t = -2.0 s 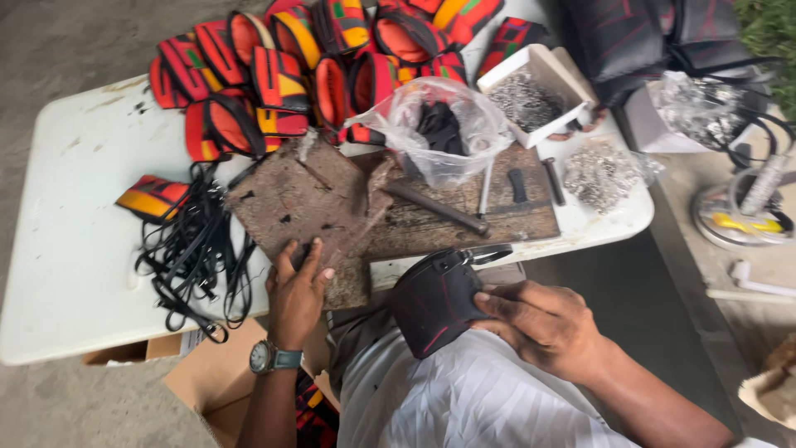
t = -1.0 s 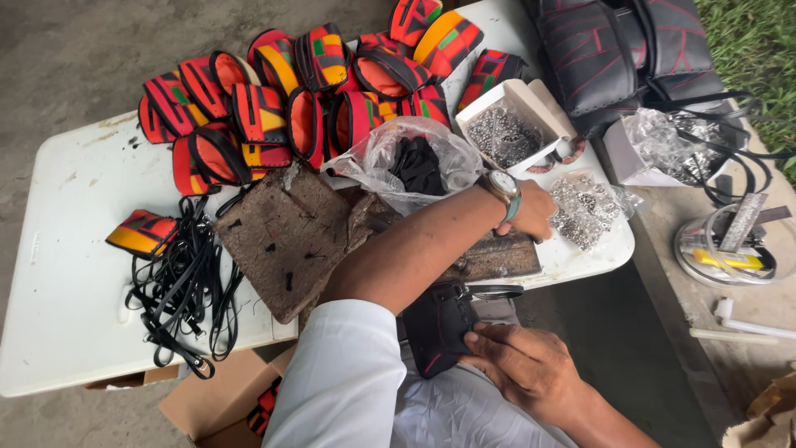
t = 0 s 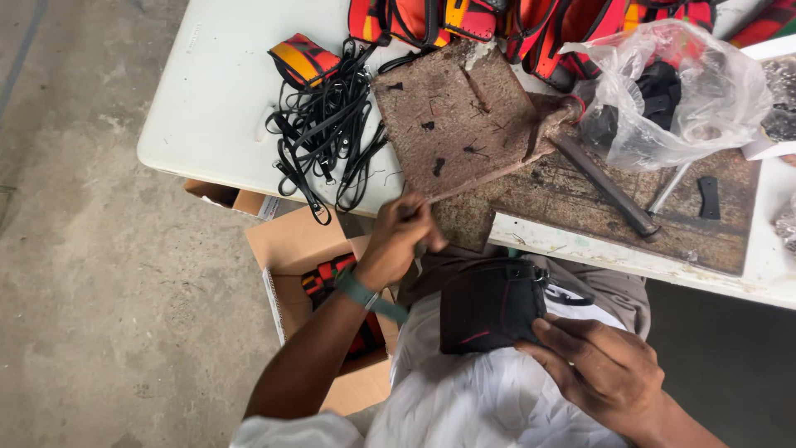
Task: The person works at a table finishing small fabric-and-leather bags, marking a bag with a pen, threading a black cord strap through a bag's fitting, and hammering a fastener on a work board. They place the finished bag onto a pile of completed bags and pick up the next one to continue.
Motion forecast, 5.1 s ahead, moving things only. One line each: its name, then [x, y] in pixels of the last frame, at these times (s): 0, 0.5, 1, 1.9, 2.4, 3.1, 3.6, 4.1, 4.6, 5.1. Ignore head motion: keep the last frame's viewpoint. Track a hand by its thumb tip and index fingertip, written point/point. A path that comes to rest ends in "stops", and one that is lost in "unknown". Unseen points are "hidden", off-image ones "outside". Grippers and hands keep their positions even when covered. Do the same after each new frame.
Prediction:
black pouch with pink stitching and wrist strap: [491, 306] [491, 297] [467, 289] [458, 268] [473, 270] [483, 273] [491, 269] [490, 266] [487, 276] [482, 281]
short metal punch: [414, 214] hidden hidden hidden [463, 228] [479, 246] [489, 245] [487, 246] [482, 254] [479, 261]
claw hammer: [590, 171] [590, 171] [590, 171] [590, 171] [590, 171] [580, 158] [590, 170] [601, 183] stops
left hand: [435, 212]/[428, 220] [443, 225]/[443, 235] [442, 253]/[440, 267] [460, 226]/[455, 216] [479, 245]/[477, 234] [488, 249]/[478, 238] [497, 246]/[490, 235] [492, 250]/[483, 244] [488, 253]/[480, 241] [493, 273]/[491, 253]
right hand: [521, 346]/[536, 323] [516, 333]/[533, 312] [503, 315]/[514, 291] [490, 304]/[487, 279] [492, 303]/[488, 279] [578, 177]/[588, 147] [713, 152]/[733, 127] [606, 212]/[607, 180] [545, 255]/[552, 223] [465, 231]/[455, 205]

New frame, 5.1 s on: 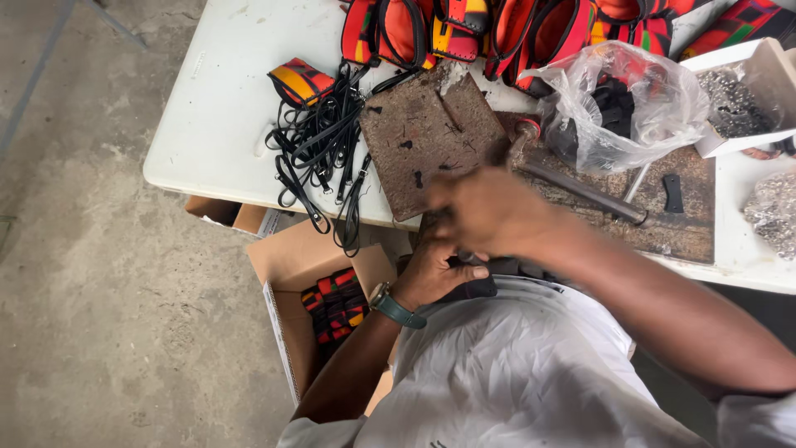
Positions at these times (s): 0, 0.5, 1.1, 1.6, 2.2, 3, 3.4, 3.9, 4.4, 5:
black pouch with pink stitching and wrist strap: [473, 281] [461, 284] [434, 286] [419, 273] [411, 248] [427, 275] [432, 275] [424, 275] [434, 280] [440, 279]
short metal punch: [465, 255] [445, 247] [414, 257] [381, 267] [373, 232] [345, 246] [408, 251] [396, 231] [402, 226] [401, 239]
left hand: [482, 272]/[479, 254] [465, 262]/[464, 253] [434, 266]/[433, 256] [387, 268]/[388, 258] [375, 228]/[379, 227] [347, 244]/[352, 242] [421, 254]/[418, 244] [412, 234]/[407, 230] [423, 231]/[421, 225] [420, 237]/[416, 229]
right hand: [453, 231]/[442, 208] [491, 316]/[486, 279] [462, 313]/[455, 292] [427, 316]/[407, 300] [411, 281]/[394, 264] [446, 274]/[459, 297] [442, 274]/[452, 294] [438, 274]/[445, 286] [463, 270]/[465, 287] [464, 282]/[471, 294]

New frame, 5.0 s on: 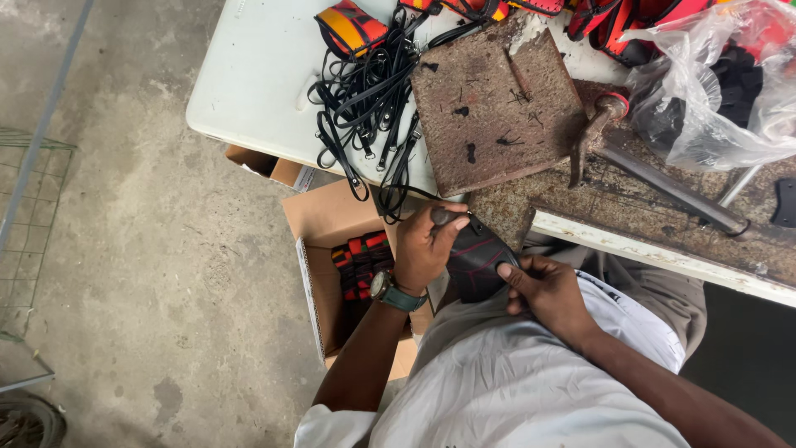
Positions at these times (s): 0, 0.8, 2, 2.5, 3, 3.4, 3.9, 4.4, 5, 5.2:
black pouch with pink stitching and wrist strap: [479, 261] [477, 259] [477, 260] [488, 257] [490, 256] [483, 262] [473, 268] [473, 278] [732, 227] outside
short metal punch: [444, 218] [460, 199] [468, 210] [482, 212] [487, 206] [478, 213] [436, 234] hidden hidden hidden
claw hammer: [654, 182] [654, 182] [654, 182] [666, 98] [635, 148] [606, 196] [620, 185] [763, 209] stops
left hand: [465, 219]/[462, 210] [475, 218]/[470, 209] [478, 229]/[479, 217] [490, 226]/[490, 213] [493, 223]/[492, 210] [487, 226]/[487, 215] [455, 236]/[451, 226] [455, 246]/[458, 239] [566, 65]/[559, 71] [559, 80]/[559, 81]
right hand: [504, 268]/[510, 281] [501, 267]/[506, 278] [574, 212]/[590, 197] [642, 120]/[656, 107] [681, 147]/[692, 121] [586, 184]/[590, 157] [603, 185]/[590, 144] [477, 282]/[475, 255] outside/[794, 197] outside

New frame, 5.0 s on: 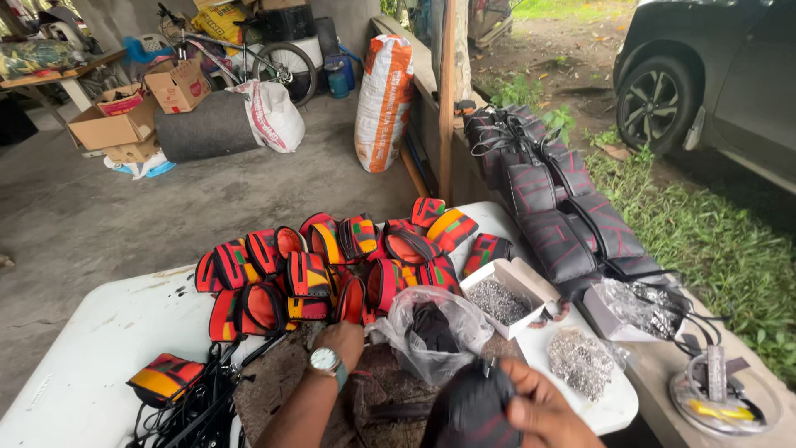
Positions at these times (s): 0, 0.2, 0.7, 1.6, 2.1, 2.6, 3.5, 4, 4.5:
black pouch with pink stitching and wrist strap: [475, 408] [480, 338] [455, 354] [495, 402] [481, 413] [472, 382] [497, 412] [495, 342] [515, 379]
left hand: [356, 334]/[355, 338] [355, 345]/[357, 345] [460, 367]/[442, 312] [485, 403]/[475, 356] [446, 435]/[447, 385] [434, 407]/[430, 397] [447, 430]/[448, 421] [394, 399]/[391, 386] [352, 340]/[361, 337]
right hand: [518, 402]/[489, 373] [520, 344]/[508, 313] [522, 319]/[499, 312] [446, 316]/[440, 229] [524, 421]/[496, 382] [524, 393]/[496, 362] [510, 415]/[488, 379] [528, 350]/[508, 323] [517, 391]/[507, 354]

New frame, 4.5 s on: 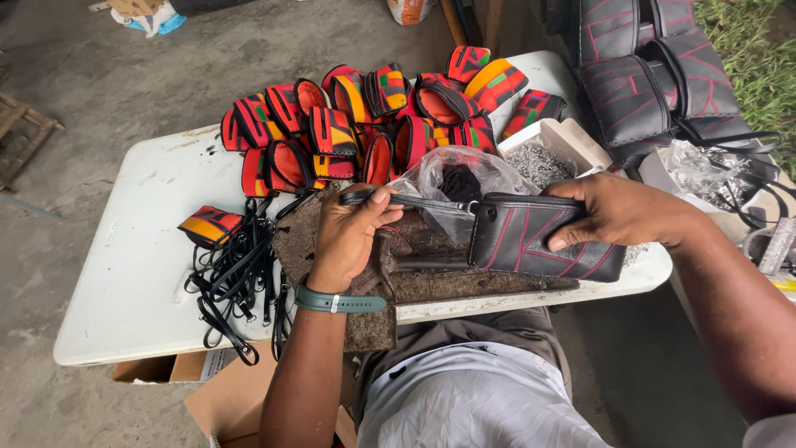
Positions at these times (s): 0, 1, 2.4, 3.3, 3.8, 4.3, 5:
black pouch with pink stitching and wrist strap: [547, 238] [557, 103] outside outside hidden hidden hidden
black pouch with pink stitching: [628, 100] [628, 100] [628, 100] [628, 100] [478, 245] [337, 253] [440, 264]
small black leather tab: [530, 241] [530, 241] [530, 241] [530, 241] [530, 241] [530, 241] [515, 254]
left hand: [380, 195]/[388, 193] [505, 121]/[505, 109] [500, 305]/[493, 286] [474, 239]/[469, 226] [411, 213]/[419, 196] [300, 275]/[311, 262] [417, 252]/[423, 242]
right hand: [546, 251]/[541, 217] [623, 125]/[611, 104] [628, 65]/[670, 23] [609, 83]/[647, 14] [513, 262]/[484, 212] [549, 231]/[544, 221] [514, 248]/[515, 237]

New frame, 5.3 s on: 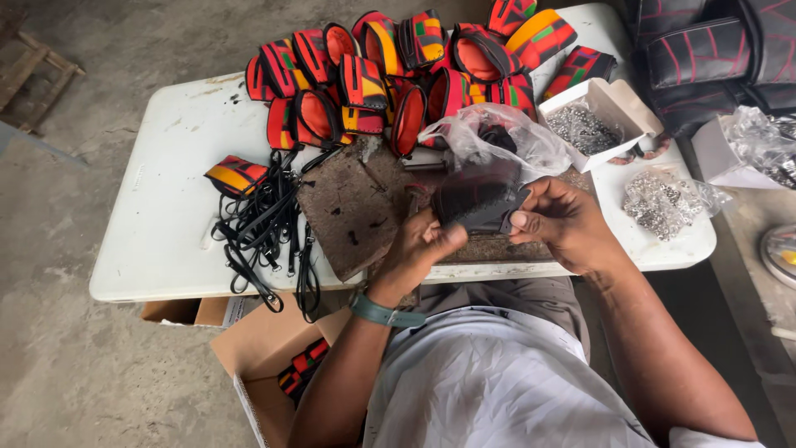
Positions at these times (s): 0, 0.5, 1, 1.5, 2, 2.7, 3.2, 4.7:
black pouch with pink stitching: [478, 198] [479, 210] [481, 210] [476, 211] [478, 206] [479, 206] [472, 200] [461, 189]
small black leather tab: [512, 219] [518, 215] [476, 216] [473, 217] [462, 203] [465, 208] [467, 199] [484, 199]
clear ballpoint pen: hidden hidden hidden hidden hidden hidden [616, 145] [590, 237]
left hand: [459, 233]/[471, 211] [454, 204]/[471, 203] [446, 194]/[467, 197] [439, 195]/[465, 196] [466, 213]/[474, 200] [470, 215]/[474, 201] [471, 210]/[475, 197] [490, 209]/[489, 199]
right hand: [522, 219]/[523, 202] [531, 214]/[531, 205] [486, 209]/[485, 202] [482, 212]/[484, 201] [520, 182]/[513, 174] [552, 197]/[528, 186] [592, 168]/[590, 157] [501, 212]/[510, 207]

